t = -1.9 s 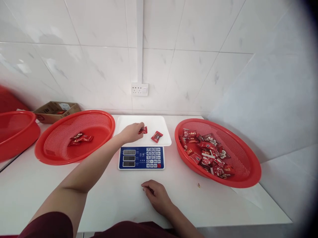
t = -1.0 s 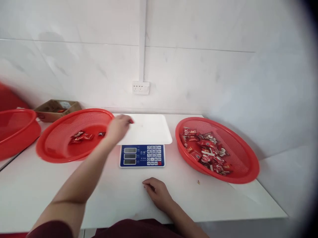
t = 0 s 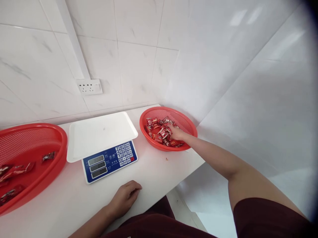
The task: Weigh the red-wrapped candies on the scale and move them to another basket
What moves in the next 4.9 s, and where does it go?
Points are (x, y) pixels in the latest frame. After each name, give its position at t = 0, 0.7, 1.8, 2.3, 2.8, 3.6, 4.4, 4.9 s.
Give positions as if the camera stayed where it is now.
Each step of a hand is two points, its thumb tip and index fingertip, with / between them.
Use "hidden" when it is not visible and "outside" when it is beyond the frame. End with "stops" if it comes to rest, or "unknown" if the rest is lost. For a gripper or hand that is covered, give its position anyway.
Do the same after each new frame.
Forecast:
dark red KitKat packet: hidden hidden (168, 125) (131, 166) (118, 140) (116, 130) stops
bright red square candy packet: hidden hidden hidden (121, 164) (113, 177) (52, 175) (117, 172) (103, 148)
red and white KitKat packet: hidden hidden hidden hidden (109, 186) (45, 171) (85, 175) (107, 176)
left hand: (138, 190)/(142, 192) (137, 189)/(141, 190) (140, 184)/(142, 175) (118, 169)/(125, 160) (103, 172)/(112, 173) (32, 173)/(46, 167) (107, 170)/(113, 175) (105, 179)/(103, 165)
right hand: (168, 140)/(166, 126) (163, 147)/(162, 133) (164, 118)/(162, 120) (116, 181)/(115, 152) (113, 138)/(118, 128) (119, 165)/(114, 158) (120, 173)/(124, 174) (108, 159)/(107, 145)

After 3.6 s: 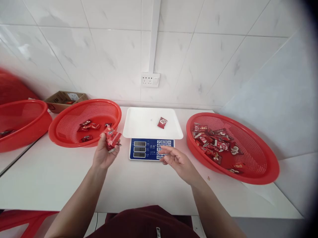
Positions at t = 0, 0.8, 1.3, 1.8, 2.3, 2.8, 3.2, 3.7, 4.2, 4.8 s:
bright red square candy packet: (114, 139) (158, 161) (152, 135) (154, 134) (154, 134) (154, 134) (152, 130) stops
red and white KitKat packet: (109, 134) (130, 149) (145, 159) (160, 175) (159, 177) (157, 112) stops
left hand: (107, 133)/(114, 132) (153, 156)/(156, 162) (150, 162)/(147, 148) (164, 180)/(166, 171) (158, 173)/(156, 171) (153, 167)/(153, 165) (154, 170)/(155, 169) (158, 174)/(158, 173) (162, 178)/(163, 176) (166, 180)/(166, 177)
right hand: (164, 156)/(159, 147) (163, 163)/(165, 167) (157, 146)/(156, 133) (167, 174)/(172, 178) (165, 173)/(168, 178) (166, 135)/(164, 131) (156, 139)/(154, 132) (210, 135)/(204, 130) (216, 147)/(213, 142) (221, 137)/(220, 128)

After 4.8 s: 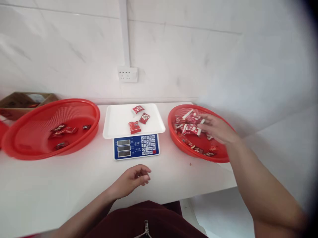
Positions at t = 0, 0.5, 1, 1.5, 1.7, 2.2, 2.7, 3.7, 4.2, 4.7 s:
red KitKat packet: (192, 118) (146, 169) (212, 128) hidden hidden hidden hidden hidden hidden hidden
left hand: (149, 176)/(151, 172) (149, 170)/(148, 154) (151, 169)/(155, 165) (155, 177)/(157, 173) (155, 176)/(157, 173) (155, 177)/(157, 174) (155, 179)/(157, 175) stops
right hand: (196, 126)/(195, 118) (150, 175)/(147, 166) (209, 135)/(209, 122) (189, 148)/(185, 145) (189, 149)/(186, 148) (192, 151)/(191, 151) (190, 151)/(185, 147) (181, 137)/(173, 128) (179, 133)/(176, 128) (179, 133)/(179, 132)

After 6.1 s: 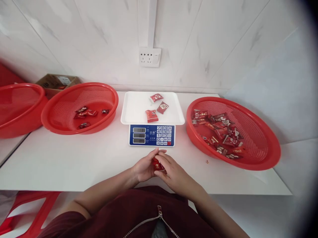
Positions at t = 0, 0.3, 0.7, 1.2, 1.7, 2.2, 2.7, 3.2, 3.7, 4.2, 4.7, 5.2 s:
red KitKat packet with white edge: (159, 164) (159, 163) (157, 157) (160, 153) (172, 149) (180, 155) (175, 155) (174, 158) (165, 161) (167, 162) (172, 160) hidden
small orange-red candy: hidden (150, 165) (144, 152) (143, 153) (137, 120) (155, 106) stops
small orange-red candy: hidden hidden (147, 163) (144, 142) (141, 123) (138, 104) (138, 102) (148, 100) (156, 104) stops
left hand: (158, 147)/(166, 150) (156, 152)/(161, 158) (155, 150)/(156, 153) (156, 152)/(159, 149) (146, 122)/(141, 119) (146, 94)/(146, 94) (139, 104)/(139, 103) (150, 102)/(149, 93) (161, 163)/(162, 158) (165, 162)/(163, 163) (163, 160)/(159, 167) (165, 168)/(164, 171)
right hand: (156, 170)/(150, 156) (163, 163)/(154, 153) (159, 156)/(157, 148) (161, 154)/(158, 151) (176, 150)/(173, 150) (184, 156)/(181, 156) (179, 156)/(175, 156) (178, 159)/(175, 159) (168, 162)/(163, 157) (168, 158)/(168, 167) (178, 158)/(178, 167) (222, 140)/(224, 141)

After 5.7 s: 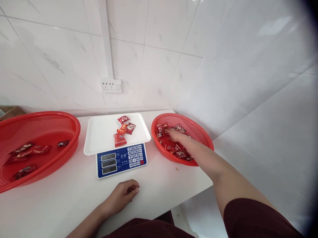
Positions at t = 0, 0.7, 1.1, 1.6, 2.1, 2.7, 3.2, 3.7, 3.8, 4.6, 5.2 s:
thin red candy stick: hidden hidden hidden hidden hidden (157, 160) (120, 151) (110, 131) stops
long red packet with gold lettering: hidden hidden hidden hidden hidden (164, 151) (153, 169) (145, 184) (140, 188) (135, 191) (138, 196)
left hand: (140, 189)/(140, 190) (140, 188)/(140, 190) (140, 188)/(140, 190) (139, 188)/(139, 190) (139, 189)/(139, 190) (139, 192)/(142, 175) (117, 160)/(117, 153) (142, 188)/(142, 174) (145, 194)/(144, 186) (135, 189)/(131, 195) (141, 191)/(139, 198)
right hand: (167, 138)/(164, 133) (168, 139)/(168, 137) (167, 140)/(162, 135) (162, 136)/(164, 138) (158, 139)/(158, 138) (157, 160)/(159, 156) (148, 175)/(148, 171) (141, 190)/(140, 188) (137, 194)/(135, 193) (135, 192)/(141, 199) (139, 193)/(147, 203)

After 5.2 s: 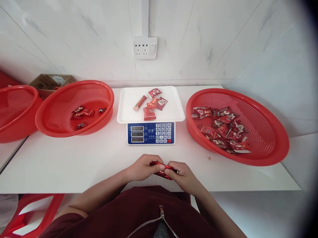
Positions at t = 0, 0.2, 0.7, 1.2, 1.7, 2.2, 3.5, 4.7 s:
long red packet with gold lettering: (163, 170) (164, 168) (164, 158) (164, 163) (163, 165) (162, 166) (159, 167) (147, 99)
left hand: (167, 166)/(163, 171) (166, 164)/(163, 167) (157, 146)/(157, 136) (166, 101)/(164, 91) (156, 112)/(158, 98) (162, 113)/(160, 99) (158, 163)/(156, 169) (147, 99)/(146, 100)
right hand: (164, 167)/(171, 178) (164, 165)/(172, 175) (167, 156)/(168, 164) (169, 162)/(170, 171) (167, 165)/(168, 173) (167, 166)/(167, 174) (158, 169)/(163, 178) (160, 168)/(161, 172)

